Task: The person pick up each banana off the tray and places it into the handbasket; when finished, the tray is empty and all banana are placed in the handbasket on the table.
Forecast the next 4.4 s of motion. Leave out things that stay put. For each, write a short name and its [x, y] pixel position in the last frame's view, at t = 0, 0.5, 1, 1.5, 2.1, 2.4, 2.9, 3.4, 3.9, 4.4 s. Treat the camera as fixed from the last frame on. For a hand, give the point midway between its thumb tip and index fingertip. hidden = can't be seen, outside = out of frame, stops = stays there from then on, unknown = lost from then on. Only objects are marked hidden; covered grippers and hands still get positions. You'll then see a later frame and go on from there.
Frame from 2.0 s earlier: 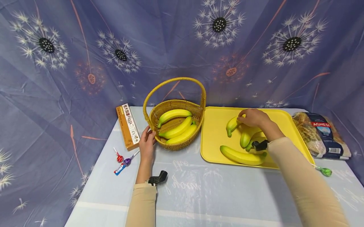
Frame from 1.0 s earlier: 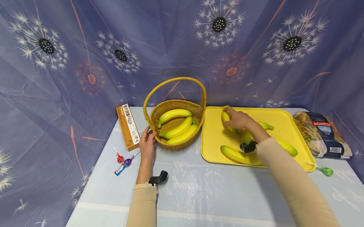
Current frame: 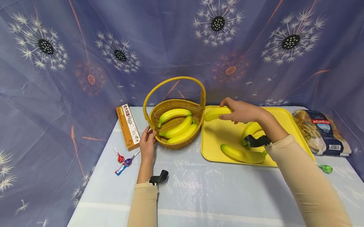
yellow banana: [218, 113] [195, 111] [175, 116] [172, 119] [170, 121] [170, 121] [171, 120] [171, 119] [171, 119] [174, 118]
right hand: [220, 111] [198, 108] [178, 110] [176, 115] [173, 117] [174, 114] [176, 114] [179, 112] [180, 113] [181, 105]

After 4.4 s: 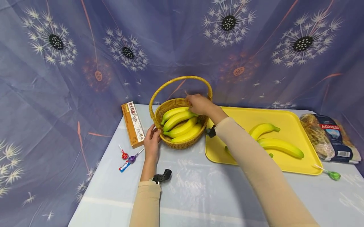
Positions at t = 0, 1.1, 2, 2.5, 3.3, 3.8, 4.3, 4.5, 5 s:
yellow banana: [261, 129] [261, 129] [254, 131] [250, 131] [251, 130] [250, 131] stops
right hand: [187, 105] [238, 114] [257, 124] [249, 122] [247, 122] [247, 123] [245, 123] [245, 123] [241, 122]

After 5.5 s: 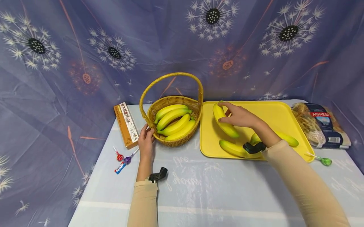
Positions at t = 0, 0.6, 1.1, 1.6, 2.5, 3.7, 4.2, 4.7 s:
yellow banana: [222, 121] [202, 123] [182, 119] [171, 117] [162, 126] stops
right hand: [219, 112] [198, 114] [179, 110] [169, 109] [157, 117] [183, 112] [218, 119] [239, 142]

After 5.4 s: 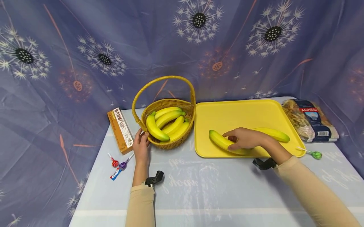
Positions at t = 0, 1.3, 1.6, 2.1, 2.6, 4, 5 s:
yellow banana: [227, 144] [189, 122] [179, 118] [167, 119] [164, 124] stops
yellow banana: [270, 133] [270, 133] [270, 133] [270, 133] [270, 133] [270, 133] [258, 133]
right hand: [226, 143] [183, 114] [172, 110] [161, 112] [160, 117] [201, 117] [257, 129]

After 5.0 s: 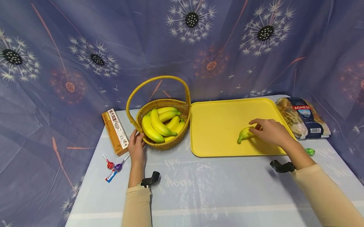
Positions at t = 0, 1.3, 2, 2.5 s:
yellow banana: [251, 132] [236, 126] [213, 121] [194, 120]
right hand: [251, 128] [235, 126] [213, 120] [194, 119]

